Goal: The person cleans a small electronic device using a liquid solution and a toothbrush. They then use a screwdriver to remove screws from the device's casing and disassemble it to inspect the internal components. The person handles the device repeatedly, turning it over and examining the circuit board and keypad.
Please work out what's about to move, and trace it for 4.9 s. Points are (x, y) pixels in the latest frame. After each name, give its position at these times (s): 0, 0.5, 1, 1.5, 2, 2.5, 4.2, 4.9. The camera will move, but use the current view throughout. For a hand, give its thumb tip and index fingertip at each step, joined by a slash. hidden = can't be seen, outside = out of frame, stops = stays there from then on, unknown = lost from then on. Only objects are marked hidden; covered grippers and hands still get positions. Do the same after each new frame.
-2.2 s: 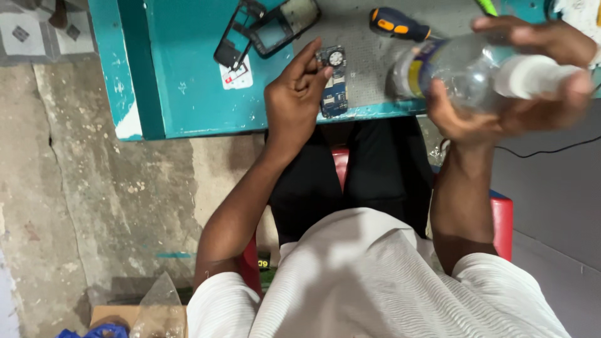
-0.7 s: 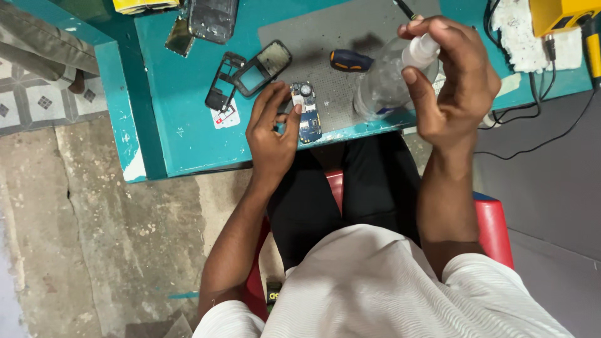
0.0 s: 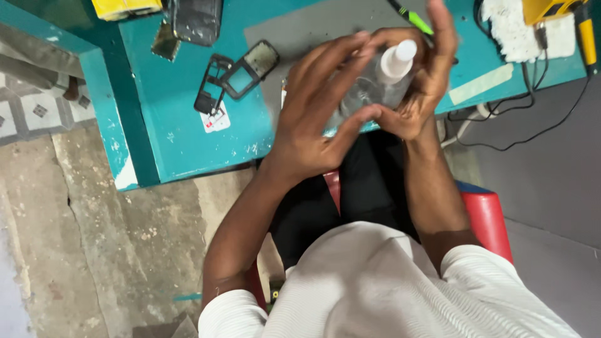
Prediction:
clear spray bottle with white nozzle: (377, 83) (397, 88) (409, 83) (405, 87) (404, 89) (404, 88) (429, 53) hidden
left hand: (365, 109)/(357, 58) (420, 99)/(422, 57) (421, 109)/(417, 56) (419, 106)/(414, 58) (415, 93)/(413, 57) (411, 92)/(410, 54) (348, 108)/(327, 58) (275, 100)/(262, 77)
right hand: (370, 104)/(442, 4) (390, 124)/(437, 13) (361, 158)/(431, 32) (360, 160)/(424, 35) (363, 157)/(421, 43) (362, 154)/(436, 41) (390, 87)/(452, 17) unknown

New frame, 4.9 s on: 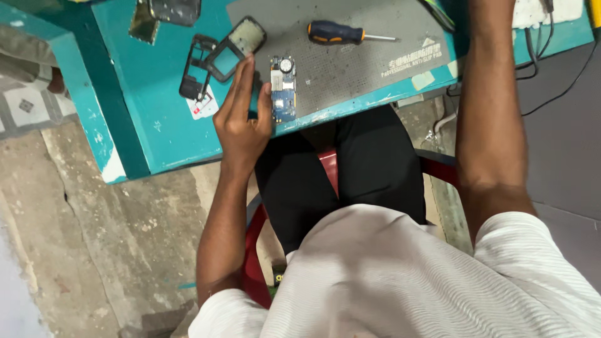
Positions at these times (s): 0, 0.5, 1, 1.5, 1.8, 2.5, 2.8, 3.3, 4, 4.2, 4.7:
phone circuit board with screen and keypad: (284, 88) (282, 90) (276, 89) (287, 95) (290, 99) (294, 101) stops
dark blue and orange screwdriver: (351, 35) (351, 35) (350, 39) (403, 41) (433, 42) (401, 75) (390, 90) (382, 118) (377, 121) stops
left hand: (265, 84)/(250, 59) (281, 89)/(268, 70) (276, 96)/(271, 74) (308, 131)/(275, 69) (317, 152)/(282, 70) (310, 147)/(290, 77) (310, 147)/(291, 79) (311, 147)/(291, 83) stops

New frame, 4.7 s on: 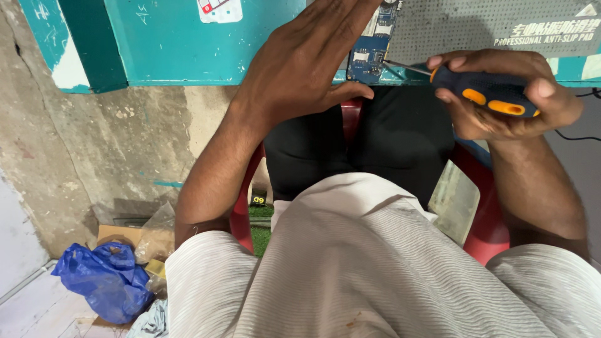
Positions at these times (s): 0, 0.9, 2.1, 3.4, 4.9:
phone circuit board with screen and keypad: (374, 38) (377, 38) (376, 39) (377, 30) outside
dark blue and orange screwdriver: (463, 86) (475, 75) (528, 35) hidden hidden
left hand: (365, 102)/(372, 3) (368, 101)/(376, 3) (368, 100)/(373, 2) (368, 85)/outside (363, 5)/outside
right hand: (524, 85)/(463, 75) (456, 81)/(530, 68) (499, 39)/(567, 33) (585, 1)/outside outside

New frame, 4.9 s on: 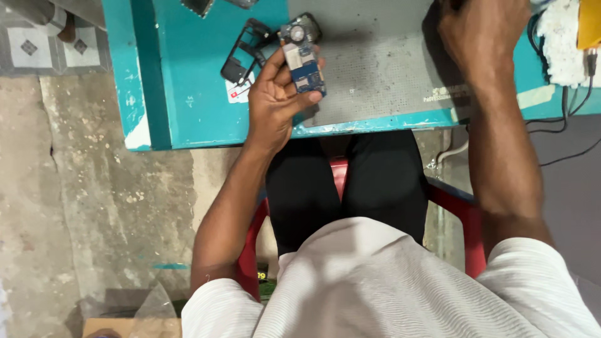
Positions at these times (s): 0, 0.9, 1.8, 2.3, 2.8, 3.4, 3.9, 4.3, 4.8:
phone circuit board with screen and keypad: (302, 61) (313, 58) (336, 84) (337, 90) stops
dark blue and orange screwdriver: hidden (465, 25) (486, 40) (498, 48) stops
black and green toothbrush: hidden hidden (398, 82) (396, 78) (404, 76) (405, 82) (412, 70) (403, 84) (398, 84)
left hand: (320, 96)/(298, 44) (330, 94)/(304, 40) (340, 108)/(328, 60) (339, 111)/(331, 67) (341, 112)/(334, 67) (338, 114)/(335, 69) (339, 114)/(340, 67) stops
right hand: (460, 7)/(464, 3) (479, 32)/(485, 36) (367, 89)/(372, 83) (363, 83)/(369, 82) (366, 84)/(359, 84) (382, 86)/(368, 94) (382, 81)/(368, 88) (381, 81)/(369, 92) (372, 81)/(370, 73)

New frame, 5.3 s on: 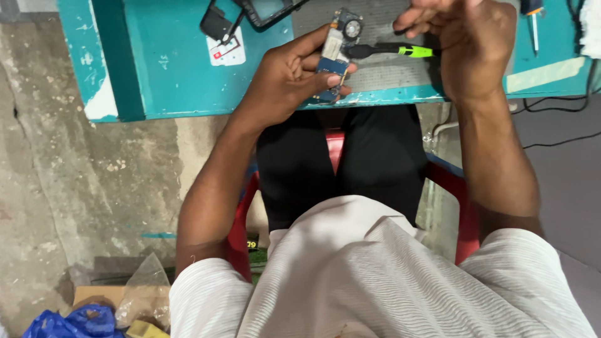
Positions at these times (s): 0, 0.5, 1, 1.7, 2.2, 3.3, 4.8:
black and green toothbrush: (413, 51) (417, 59) (417, 57) (416, 55) (414, 64) (414, 61) (433, 50)
left hand: (339, 78)/(339, 23) (340, 82)/(339, 30) (339, 83)/(338, 31) (339, 83)/(338, 31) (341, 85)/(341, 32) (327, 66)/(344, 37) (329, 67)/(342, 39)
right hand: (474, 3)/(424, 14) outside/(437, 5) (459, 6)/(434, 16) (421, 33)/(412, 23) (373, 73)/(376, 49) (361, 77)/(366, 69) (380, 63)/(379, 60)

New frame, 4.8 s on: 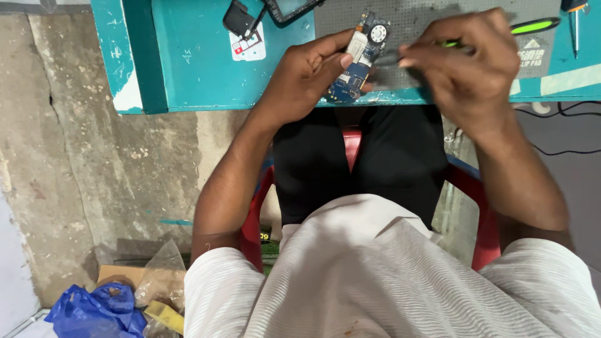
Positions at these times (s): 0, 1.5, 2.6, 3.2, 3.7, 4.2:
phone circuit board with screen and keypad: (359, 58) (347, 48) (360, 45) stops
black and green toothbrush: (465, 41) (477, 29) (471, 32) (462, 42) (457, 43) (462, 22)
left hand: (351, 59)/(366, 30) (322, 38)/(348, 25) (338, 44)/(339, 12) stops
right hand: (406, 55)/(404, 53) (444, 28)/(448, 16) (432, 33)/(437, 22) (412, 49)/(421, 39) (404, 54)/(410, 48) (451, 30)/(426, 23)

